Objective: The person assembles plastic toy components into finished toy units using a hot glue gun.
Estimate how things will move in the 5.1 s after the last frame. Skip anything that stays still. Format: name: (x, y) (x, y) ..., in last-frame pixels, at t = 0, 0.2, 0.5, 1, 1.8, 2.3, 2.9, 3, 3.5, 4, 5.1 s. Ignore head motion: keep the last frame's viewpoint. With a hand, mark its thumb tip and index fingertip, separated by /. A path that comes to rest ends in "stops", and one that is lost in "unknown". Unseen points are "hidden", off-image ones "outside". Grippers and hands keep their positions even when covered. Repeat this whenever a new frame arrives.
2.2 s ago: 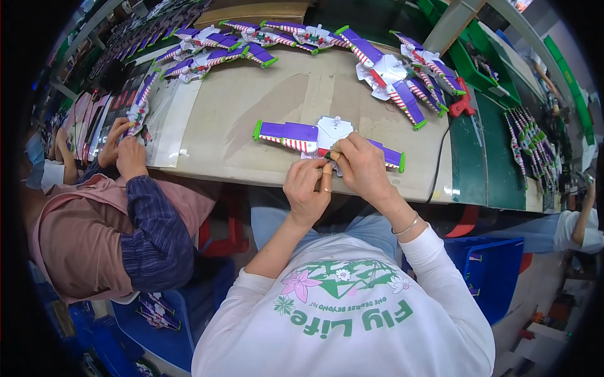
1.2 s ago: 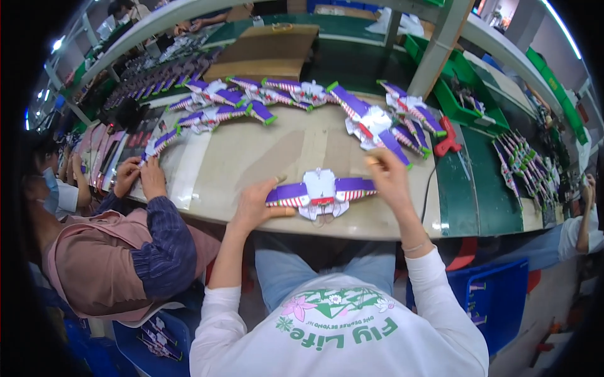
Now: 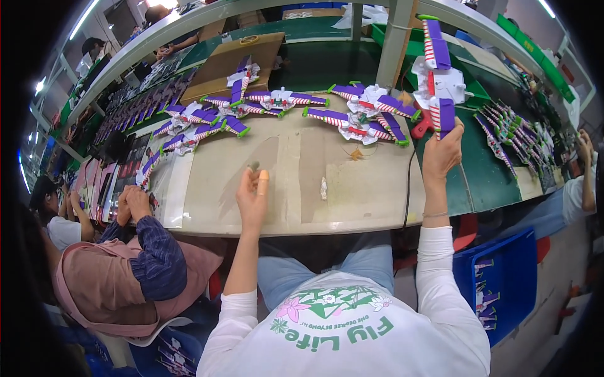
purple and white toy wing assembly: (438, 83) (356, 116) (306, 184) (320, 178) (308, 168) (308, 169) (294, 189) stops
left hand: (264, 173)/(257, 164) (268, 184)/(267, 171) (280, 185)/(271, 174) (311, 186)/(307, 173) (325, 183)/(321, 185) (328, 183)/(324, 189) (305, 234)/(286, 218) (302, 226)/(291, 220) (309, 213)/(307, 208) (310, 214)/(297, 200) (305, 209)/(298, 213)
right hand: (435, 130)/(451, 120) (380, 159)/(390, 149) (352, 196)/(352, 186) (359, 190)/(354, 180) (352, 182)/(341, 168) (350, 185)/(339, 155) (312, 207)/(311, 178) (315, 202)/(317, 178) (315, 214)/(310, 191) (314, 207)/(316, 205) (310, 199)/(315, 198)

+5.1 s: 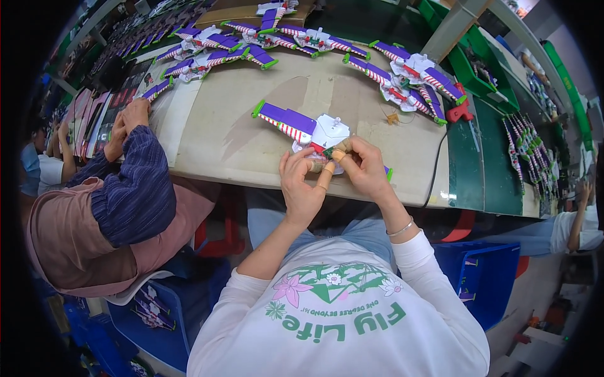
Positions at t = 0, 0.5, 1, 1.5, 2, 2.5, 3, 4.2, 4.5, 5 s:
purple and white toy wing assembly: (324, 141) (323, 141) (323, 141) (324, 141) (323, 140) (323, 140) (322, 140) (313, 117) (305, 4) (273, 1)
purple and white toy wing assembly: (414, 69) (414, 69) (414, 69) (414, 69) (414, 69) (414, 69) (414, 69) (414, 68) (426, 74) (336, 139)
left hand: (327, 165)/(318, 169) (319, 166)/(312, 172) (328, 165)/(311, 145) (323, 168)/(305, 143) (321, 163)/(315, 156) (319, 160)/(314, 156) (312, 161)/(310, 154) (280, 139)/(269, 117) (284, 30)/(267, 19) (282, 18)/(267, 11)
right hand: (336, 155)/(341, 156) (332, 154)/(339, 156) (336, 153)/(336, 154) (332, 156)/(337, 155) (330, 154)/(340, 154) (329, 151)/(339, 154) (323, 152)/(330, 152) (441, 91)/(445, 77) (449, 112)/(457, 96) (384, 169)/(385, 153)

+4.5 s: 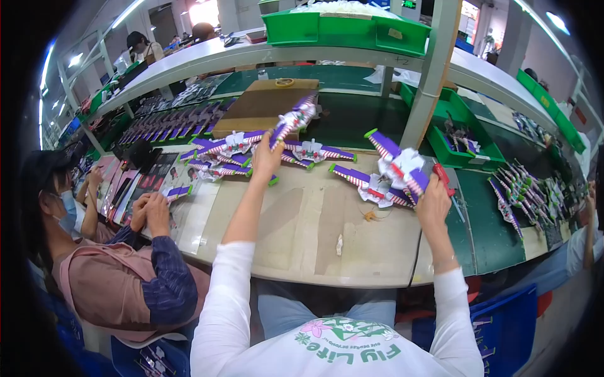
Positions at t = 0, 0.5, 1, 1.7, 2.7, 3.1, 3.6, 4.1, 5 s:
purple and white toy wing assembly: (298, 117) (270, 114) stops
purple and white toy wing assembly: (401, 168) (329, 236) (329, 234) (327, 236) (328, 237) (326, 238) stops
left hand: (283, 144)/(269, 133) (280, 134)/(268, 126) (306, 225)/(300, 207) (319, 272)/(309, 245) (321, 264)/(320, 256) (325, 259)/(322, 252) (326, 257)/(320, 256) stops
right hand: (427, 195)/(432, 179) (372, 258)/(371, 245) (365, 246)/(365, 241) (326, 264)/(323, 245) (331, 256)/(330, 240) (332, 260)/(330, 242) (331, 252)/(332, 252) (330, 244)/(334, 242) (330, 243)/(334, 241)

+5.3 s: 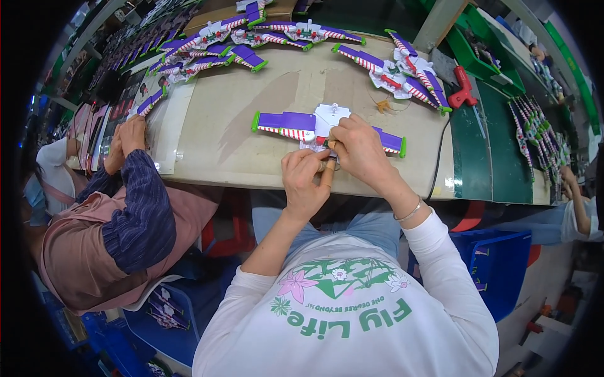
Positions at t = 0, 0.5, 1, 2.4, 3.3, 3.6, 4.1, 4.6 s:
purple and white toy wing assembly: (328, 129) (328, 126) (325, 97) outside outside outside hidden hidden
purple and white toy wing assembly: (413, 66) (413, 66) (418, 65) (318, 121) (323, 128) (318, 132) (317, 137) (320, 140)
left hand: (329, 164)/(327, 157) (318, 162)/(312, 154) (289, 124)/(270, 100) (287, 113)/(282, 95) (328, 165)/(320, 155) (325, 155)/(314, 150) (327, 188)/(312, 171) (330, 172)/(324, 168)
right hand: (334, 142)/(339, 141) (336, 150)/(334, 146) (416, 92)/(429, 80) (359, 137)/(360, 114) (358, 147)/(351, 126) (364, 144)/(354, 120) (342, 176)/(330, 138) (337, 176)/(338, 147)

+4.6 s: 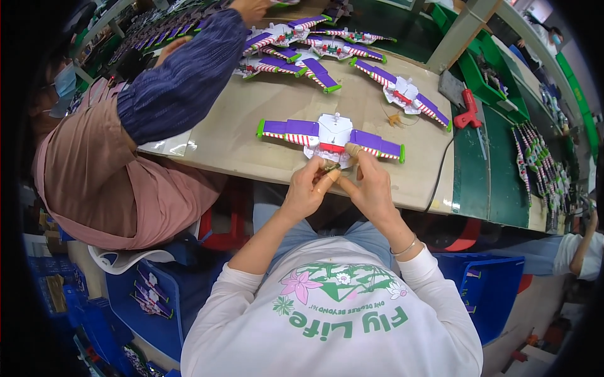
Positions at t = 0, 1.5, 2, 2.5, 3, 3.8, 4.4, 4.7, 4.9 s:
purple and white toy wing assembly: (332, 140) (331, 141) (329, 136) (337, 63) (280, 11) (288, 5) stops
purple and white toy wing assembly: (402, 95) (402, 95) (402, 95) (399, 96) (371, 162) (358, 148) (355, 146) stops
left hand: (336, 174)/(331, 169) (326, 168)/(320, 171) (294, 136)/(282, 114) (303, 92)/(294, 65) (280, 22)/(266, 14) (339, 138)/(344, 126) (340, 134)/(346, 134) (339, 138)/(344, 139) (337, 149)/(335, 125)
right hand: (343, 178)/(347, 150) (335, 156)/(338, 154) (332, 157)/(334, 153) (431, 124)/(430, 102) (411, 201)/(412, 178) (397, 175)/(396, 165) (389, 160)/(387, 150) stops

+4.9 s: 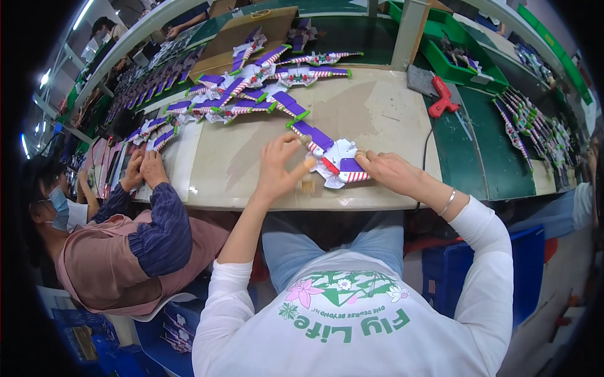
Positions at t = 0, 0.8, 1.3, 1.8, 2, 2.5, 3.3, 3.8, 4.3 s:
left hand: (317, 169)/(311, 148) (331, 207)/(318, 171) (338, 205)/(332, 196) (342, 195)/(341, 189) (344, 194)/(341, 187) (347, 194)/(334, 169) (336, 183)/(327, 192) (333, 185)/(329, 186) (335, 193)/(330, 189)
right hand: (372, 168)/(365, 159) (354, 197)/(339, 163) (351, 190)/(345, 165) (351, 189)/(356, 166) (355, 193)/(356, 169) (351, 185)/(351, 182) (343, 172)/(348, 170) (339, 172)/(343, 170) (342, 177)/(342, 170)

